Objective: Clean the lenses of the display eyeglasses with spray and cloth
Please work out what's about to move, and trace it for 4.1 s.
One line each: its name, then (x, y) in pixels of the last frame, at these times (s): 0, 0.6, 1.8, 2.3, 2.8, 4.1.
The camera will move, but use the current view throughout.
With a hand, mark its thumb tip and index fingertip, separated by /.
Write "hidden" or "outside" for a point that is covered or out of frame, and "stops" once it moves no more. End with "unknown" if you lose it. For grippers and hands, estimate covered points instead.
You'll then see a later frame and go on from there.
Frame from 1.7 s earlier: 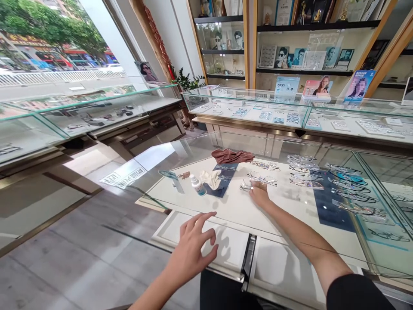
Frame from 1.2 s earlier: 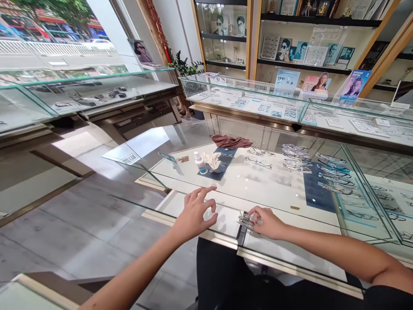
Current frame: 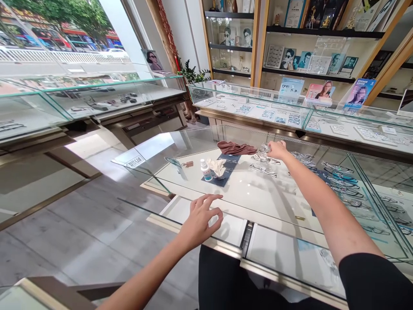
thin metal-frame eyeglasses: hidden hidden hidden hidden (261, 165) (272, 143)
left hand: (219, 214)/(219, 219) (218, 214)/(219, 218) (210, 221)/(212, 226) (204, 236)/(205, 243) (204, 231)/(207, 237) (225, 211)/(211, 218)
right hand: (269, 154)/(267, 148) (263, 147)/(260, 141) (252, 180)/(255, 175) unknown

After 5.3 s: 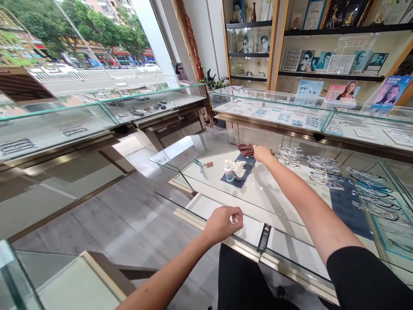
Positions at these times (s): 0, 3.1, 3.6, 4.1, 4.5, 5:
brown cloth: (247, 150) (225, 153) stops
bunch of dark-frame eyeglasses: hidden (240, 176) (240, 176) (237, 184) (235, 208) (246, 231)

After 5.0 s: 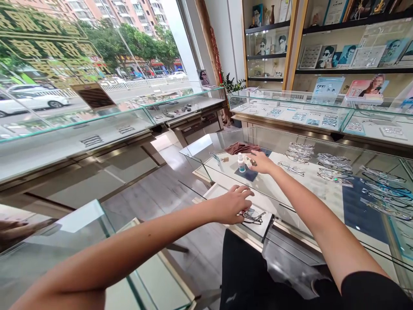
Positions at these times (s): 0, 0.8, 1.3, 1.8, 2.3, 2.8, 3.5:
cream cleaning cloth: (249, 160) (240, 146) (270, 142) (358, 197) (399, 250) (406, 266) (385, 263)
bunch of dark-frame eyeglasses: (253, 216) (245, 222) (259, 195) (260, 159) (262, 157) (260, 157) (263, 158)
left hand: (241, 217)/(241, 214) (233, 221)/(233, 217) (246, 192)/(247, 190) (256, 159)/(256, 157) (259, 155)/(260, 153) (257, 150)/(257, 150) (261, 157)/(261, 154)
right hand: (250, 168)/(246, 157) (236, 151)/(238, 147) (270, 138)/(273, 142) (363, 192)/(360, 198) (405, 243)/(393, 241) outside/(400, 257) (391, 256)/(380, 253)

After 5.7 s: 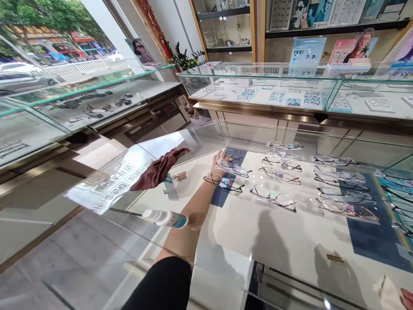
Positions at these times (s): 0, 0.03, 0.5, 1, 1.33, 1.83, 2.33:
cream cleaning cloth: hidden hidden hidden (375, 282) (361, 265) (356, 263) (353, 265)
dark wire-frame eyeglasses: (226, 158) (226, 158) (229, 160) (227, 178) (220, 225) (232, 210) (248, 147)
left hand: (228, 163)/(230, 156) (229, 163)/(231, 156) (234, 162)/(232, 157) (225, 186)/(228, 183) (211, 227)/(214, 225) (214, 212)/(218, 204) (242, 148)/(242, 142)

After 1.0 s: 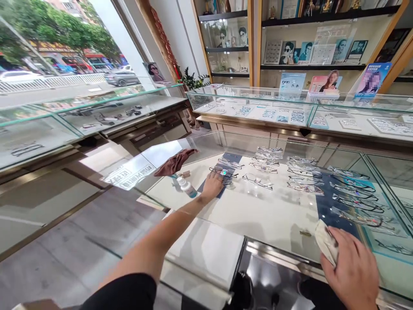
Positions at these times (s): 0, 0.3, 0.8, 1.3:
cream cleaning cloth: (326, 240) (319, 233) (317, 232) (315, 234)
dark wire-frame eyeglasses: (224, 179) (216, 217) (229, 189) (242, 152)
left hand: (222, 185)/(224, 183) (208, 219)/(211, 217) (216, 188)/(219, 186) (238, 153)/(238, 148)
right hand: (322, 246)/(328, 224) (316, 233)/(320, 218) (312, 230)/(317, 216) (312, 235)/(315, 219)

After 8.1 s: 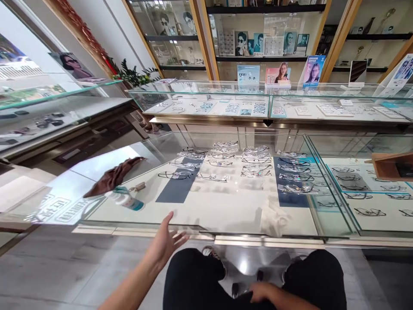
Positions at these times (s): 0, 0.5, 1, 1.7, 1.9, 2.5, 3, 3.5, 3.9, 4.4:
cream cleaning cloth: (274, 219) (274, 219) (274, 219) (274, 219) (274, 219) (274, 219) (271, 223) (179, 200) (189, 204) (170, 202)
light metal-frame eyeglasses: (298, 189) (298, 189) (298, 189) (298, 189) (298, 189) (298, 189) (298, 189) (298, 189) (296, 186) (273, 154)
white display-case drawer: (165, 231) (163, 231) (161, 231) (160, 234) (153, 239) stops
left hand: (176, 213)/(169, 220) (178, 219)/(175, 222) (181, 211)/(175, 214) (187, 214)/(191, 228) (183, 260)/(173, 261) (232, 258)/(225, 266) (271, 228)/(273, 220) (182, 206)/(182, 205) (201, 200)/(198, 203) (235, 159)/(233, 161)
right hand: (249, 305)/(248, 301) (241, 273)/(243, 265) (253, 264)/(252, 261) (278, 243)/(275, 238) (277, 238)/(274, 232) (275, 241)/(274, 234) (270, 284)/(269, 279) (305, 206)/(303, 210) (306, 185)/(305, 194) (281, 155)/(275, 157)

